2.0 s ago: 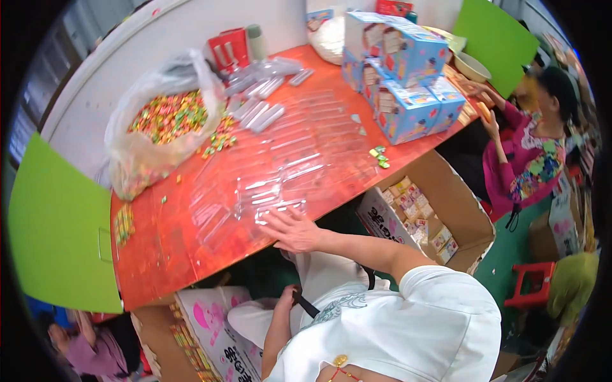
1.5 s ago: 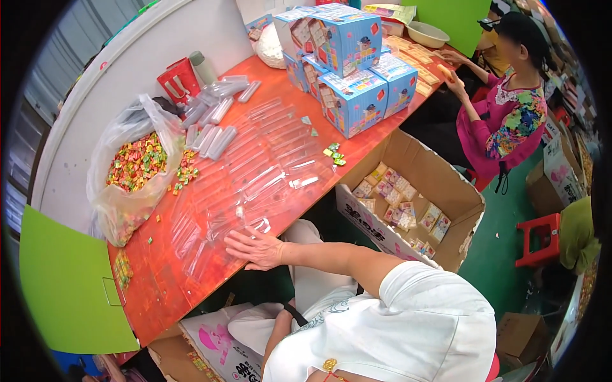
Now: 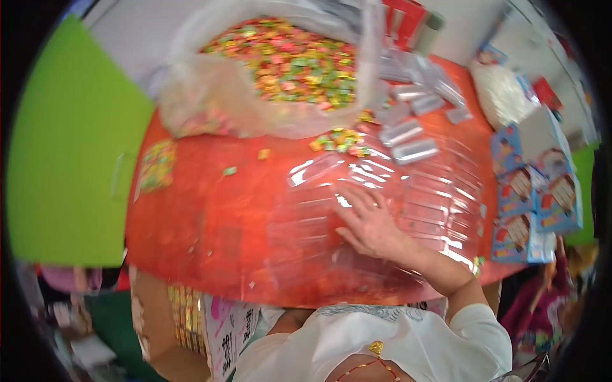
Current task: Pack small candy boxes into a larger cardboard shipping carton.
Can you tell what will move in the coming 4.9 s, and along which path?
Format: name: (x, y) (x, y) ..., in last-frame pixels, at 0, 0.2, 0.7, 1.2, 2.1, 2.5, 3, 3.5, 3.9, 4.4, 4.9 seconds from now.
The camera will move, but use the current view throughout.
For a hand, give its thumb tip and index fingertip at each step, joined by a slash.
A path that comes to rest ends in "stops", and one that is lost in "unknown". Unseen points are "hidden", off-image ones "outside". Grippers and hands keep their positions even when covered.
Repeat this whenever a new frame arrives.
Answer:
stack of clear candy boxes: (168, 163) (168, 163) (168, 163) (174, 166) (204, 289) (185, 320) (206, 330) (230, 328) (227, 326) (223, 328) (217, 326)
left hand: (350, 301)/(348, 300) (329, 302)/(328, 301) (192, 256)/(195, 241) (175, 239)/(171, 229) (204, 291)/(202, 278) (191, 326)/(183, 310) (206, 339)/(203, 329) (241, 335)/(239, 323) (239, 334)/(238, 326) (234, 333)/(232, 327) (224, 328)/(219, 323)
right hand: (342, 230)/(337, 205) (311, 247)/(302, 225) (187, 179)/(188, 164) (171, 151)/(177, 138) (194, 278)/(181, 262) (180, 281)/(163, 264) (187, 271)/(169, 260) stops

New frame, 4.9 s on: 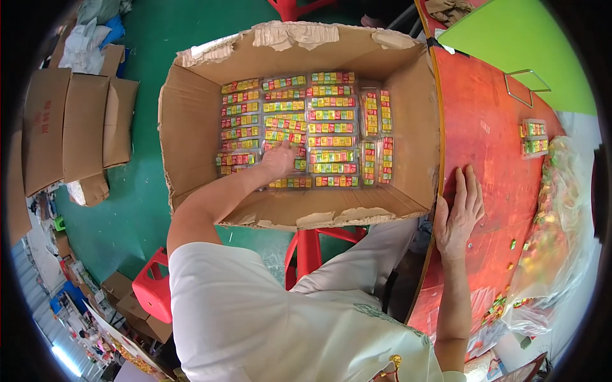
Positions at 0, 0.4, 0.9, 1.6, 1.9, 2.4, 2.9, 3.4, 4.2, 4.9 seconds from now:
stack of clear candy boxes: (535, 147) (535, 147) (535, 147) (535, 147) (535, 147) (522, 132) (495, 145) (437, 199) (286, 148) (287, 168)
left hand: (288, 165)/(290, 153) (283, 137)/(287, 115) (283, 144)/(286, 123) (271, 129)/(271, 118) (339, 127)/(343, 104) (488, 216)/(497, 196) (441, 172)/(433, 137) (427, 205)/(426, 190) (270, 158)/(277, 146) (277, 166)/(279, 162)

